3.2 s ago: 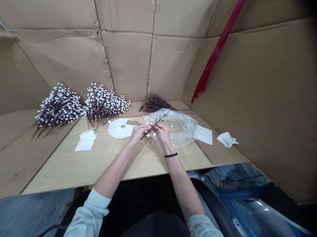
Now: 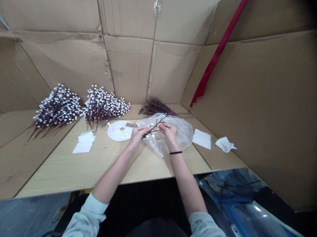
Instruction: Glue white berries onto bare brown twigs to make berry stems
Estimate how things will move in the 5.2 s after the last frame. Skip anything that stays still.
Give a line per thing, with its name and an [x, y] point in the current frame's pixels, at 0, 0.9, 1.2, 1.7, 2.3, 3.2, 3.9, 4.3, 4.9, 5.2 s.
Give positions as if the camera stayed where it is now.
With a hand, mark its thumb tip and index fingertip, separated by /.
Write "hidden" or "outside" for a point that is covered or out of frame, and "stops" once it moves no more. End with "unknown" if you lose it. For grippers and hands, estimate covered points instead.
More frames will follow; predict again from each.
brown twig with white berries: [154, 127] [160, 127] [161, 128] [159, 127] [158, 127] [157, 127] [157, 127] [157, 126] [142, 123] [141, 123]
clear plastic bag of berries: [169, 134] [175, 128] [175, 128] [175, 128] [175, 128] [175, 128] [175, 128] [175, 128] [173, 130] [170, 131]
left hand: [151, 129]/[152, 130] [154, 130]/[155, 134] [154, 130]/[156, 132] [153, 130]/[154, 132] [152, 130]/[153, 134] [151, 130]/[153, 134] [152, 129]/[153, 132] [151, 129]/[153, 130] [139, 122]/[141, 124] [138, 122]/[139, 122]
right hand: [159, 125]/[160, 124] [167, 122]/[168, 121] [156, 126]/[157, 123] [153, 130]/[153, 124] [154, 129]/[153, 126] [154, 128]/[153, 126] [154, 129]/[153, 128] [154, 128]/[152, 126] [157, 140]/[157, 139] [151, 135]/[150, 133]

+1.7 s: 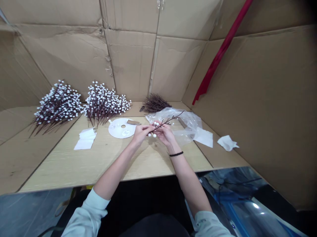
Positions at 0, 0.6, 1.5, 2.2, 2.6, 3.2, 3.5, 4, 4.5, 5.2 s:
brown twig with white berries: [161, 125] [161, 125] [159, 125] [159, 124] [159, 124] [144, 121] [143, 120] [145, 119] [145, 121] [145, 128]
clear plastic bag of berries: [178, 126] [178, 126] [178, 126] [178, 126] [178, 126] [175, 128] [172, 129] [178, 127] [175, 130] [174, 130]
left hand: [155, 127]/[156, 130] [154, 128]/[155, 132] [153, 127]/[155, 131] [154, 127]/[155, 129] [153, 126]/[155, 128] [141, 120]/[143, 121] [140, 120]/[141, 120] [143, 120]/[144, 121] [144, 121]/[145, 123] [147, 121]/[145, 113]
right hand: [155, 128]/[155, 122] [156, 127]/[155, 124] [157, 126]/[155, 124] [156, 127]/[155, 126] [156, 126]/[154, 124] [158, 138]/[159, 137] [153, 133]/[151, 130] [157, 125]/[159, 122] [170, 99]/[167, 100] [157, 90]/[156, 94]

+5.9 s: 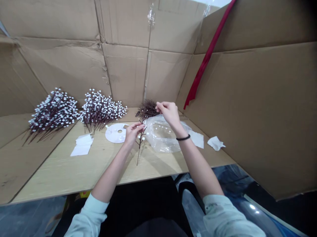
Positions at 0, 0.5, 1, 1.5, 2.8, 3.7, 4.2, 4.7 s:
left hand: [144, 126]/[142, 124] [145, 129]/[144, 128] [145, 130]/[144, 129] [146, 131]/[144, 130] [146, 133]/[146, 133] [147, 132]/[146, 132] [147, 129]/[145, 129] [148, 129]/[148, 129]
right hand: [158, 103]/[156, 111] [155, 136]/[152, 135] [154, 131]/[153, 130] [156, 129]/[156, 127] [149, 132]/[148, 130] [149, 132]/[147, 130] [148, 133]/[146, 131] [154, 129]/[154, 126]

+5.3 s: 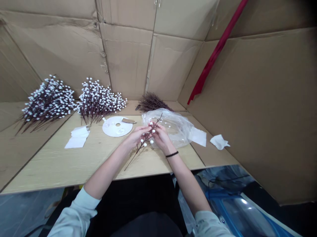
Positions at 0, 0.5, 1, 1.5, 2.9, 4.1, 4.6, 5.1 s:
brown twig with white berries: [143, 141] [144, 141] [143, 141] [143, 140] [144, 137] [136, 140] stops
left hand: [154, 129]/[154, 129] [152, 130]/[152, 129] [151, 130]/[153, 130] [152, 129]/[153, 130] [153, 129]/[153, 130] [145, 122]/[142, 117] stops
right hand: [151, 128]/[152, 122] [151, 129]/[151, 124] [151, 129]/[151, 126] [151, 128]/[150, 125] [164, 119]/[162, 115] [157, 117]/[156, 122] [153, 128]/[151, 130] [149, 128]/[148, 130]

